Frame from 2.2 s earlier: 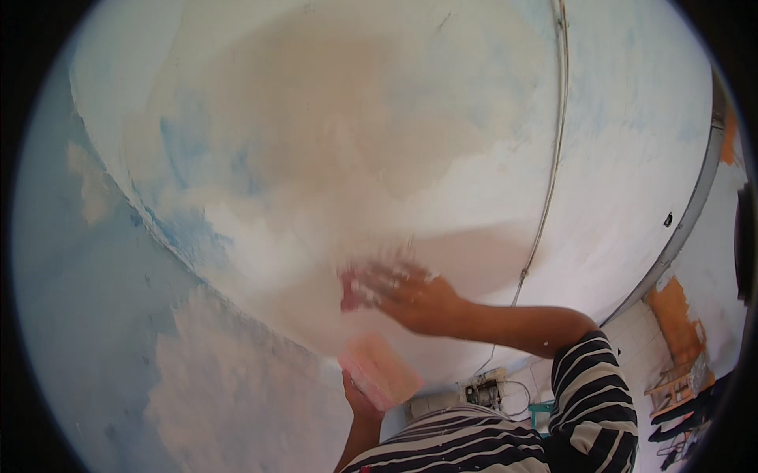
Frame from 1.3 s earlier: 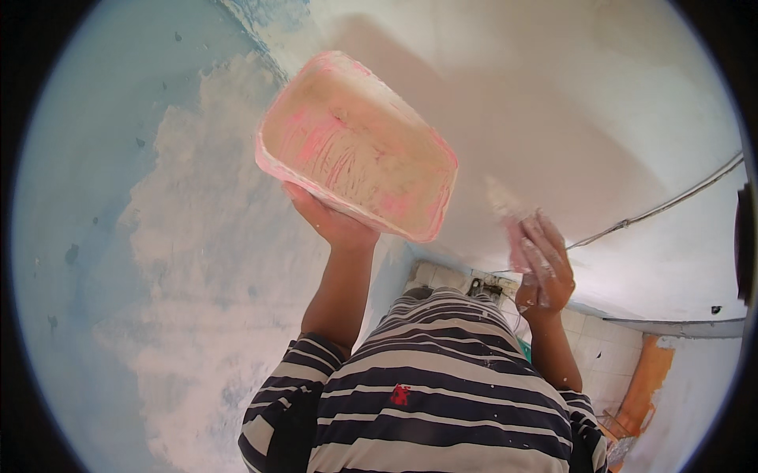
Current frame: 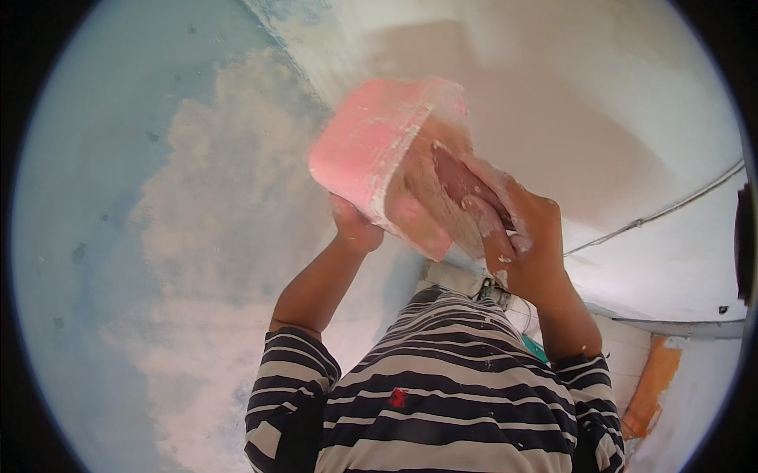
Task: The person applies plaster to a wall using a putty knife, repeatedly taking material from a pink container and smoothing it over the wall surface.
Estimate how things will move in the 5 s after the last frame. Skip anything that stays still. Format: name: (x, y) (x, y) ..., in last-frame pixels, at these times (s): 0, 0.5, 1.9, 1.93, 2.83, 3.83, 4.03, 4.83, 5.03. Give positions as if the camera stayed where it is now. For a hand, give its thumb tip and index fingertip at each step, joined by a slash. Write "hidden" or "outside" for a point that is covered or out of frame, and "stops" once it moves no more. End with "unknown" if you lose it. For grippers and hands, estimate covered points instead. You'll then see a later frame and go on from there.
pink plastic container: (391, 163) (429, 184) (481, 233) (483, 234) (479, 226) (469, 237) (461, 242) (434, 254) (429, 252)
red-handled putty knife: (456, 195) (503, 238) (720, 205) hidden (683, 203) (631, 180) hidden (647, 181) (712, 122)
left hand: (327, 202)/(362, 151) (355, 203)/(400, 172) (449, 206)/(476, 203) (450, 206)/(477, 203) (445, 202)/(472, 198) (442, 209)/(478, 209) (437, 214)/(473, 217) (405, 238)/(436, 230) (397, 237)/(429, 226)
right hand: (482, 211)/(470, 170) (539, 231)/(538, 191) unknown

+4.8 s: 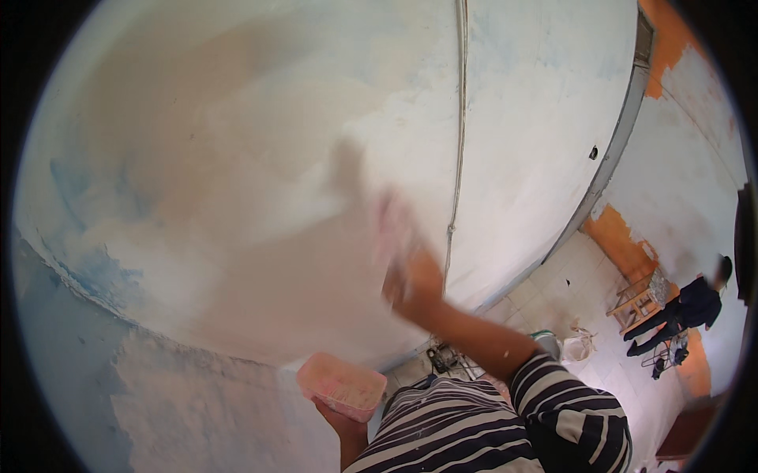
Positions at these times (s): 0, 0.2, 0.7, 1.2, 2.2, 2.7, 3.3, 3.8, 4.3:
pink plastic container: (341, 385) (337, 388) (323, 390) (314, 396) (308, 406) (306, 404) stops
red-handled putty knife: (391, 219) (408, 102) (404, 110) (400, 121) (389, 128) (313, 75) (328, 93) (338, 64) (418, 2)
left hand: (312, 393)/(329, 370) (307, 396)/(321, 371) (292, 396)/(310, 372) (280, 402)/(296, 377) (275, 413)/(290, 388) (273, 410)/(289, 387) (271, 407)/(288, 384) stops
right hand: (393, 255)/(382, 208) (401, 180)/(405, 121) (398, 179)/(394, 154) (402, 190)/(396, 167) (371, 198)/(360, 171) (332, 154)/(297, 118) (343, 171)/(324, 136) (356, 158)/(335, 136) (417, 66)/(410, 24)

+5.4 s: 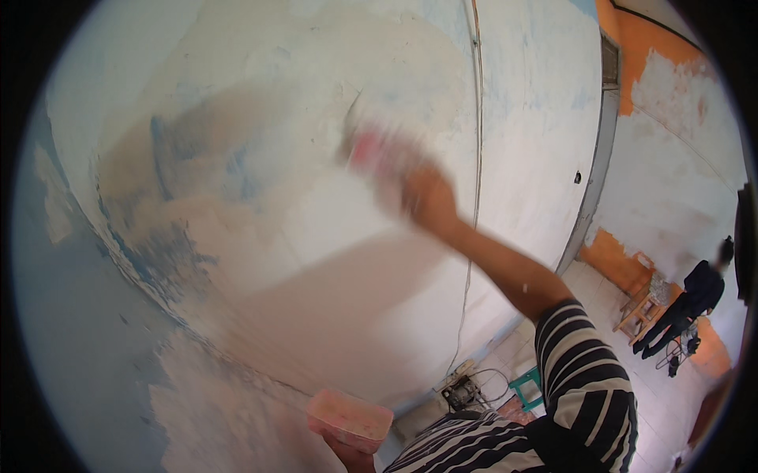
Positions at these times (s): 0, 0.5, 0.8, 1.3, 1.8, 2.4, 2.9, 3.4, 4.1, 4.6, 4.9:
red-handled putty knife: (374, 140) (361, 148) (451, 67) (433, 58) (416, 110) (427, 95) (367, 262) (347, 309) (338, 255) (324, 265) (449, 75)
right hand: (412, 185)/(394, 164) (404, 194)/(384, 170) (445, 116)/(432, 97) (439, 117)/(426, 97) (431, 155)/(417, 127) (425, 156)/(415, 121) (399, 283)/(376, 267) (382, 316)/(361, 303) (384, 266)/(359, 257) (371, 266)/(341, 252) (465, 124)/(457, 106)

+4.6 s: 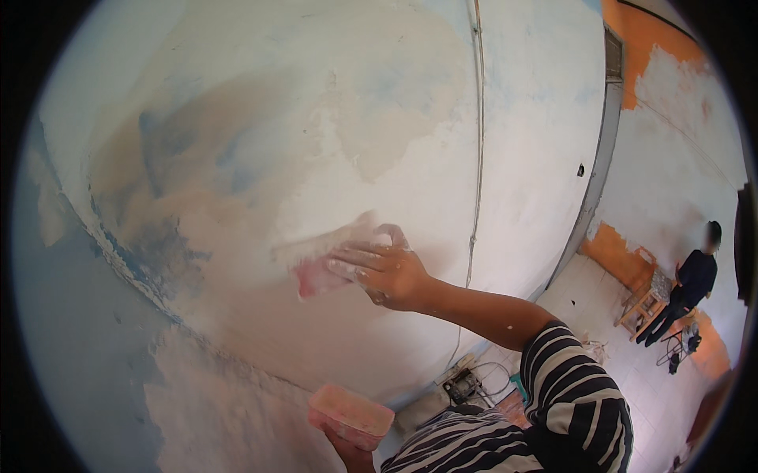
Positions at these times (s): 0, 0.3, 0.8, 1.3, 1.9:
pink plastic container: (351, 416) (354, 416) (354, 419) (357, 403) (298, 355)
red-handled putty knife: (322, 260) (452, 65) (482, 84) (400, 276) (387, 347)
left hand: (322, 422)/(335, 401) (325, 423)/(337, 402) (325, 425)/(338, 405) (321, 407)/(336, 386) (273, 389)/(273, 353)
right hand: (371, 260)/(340, 247) (468, 114)/(460, 96) (479, 117)/(474, 97) (416, 293)/(408, 281) (418, 340)/(402, 339)

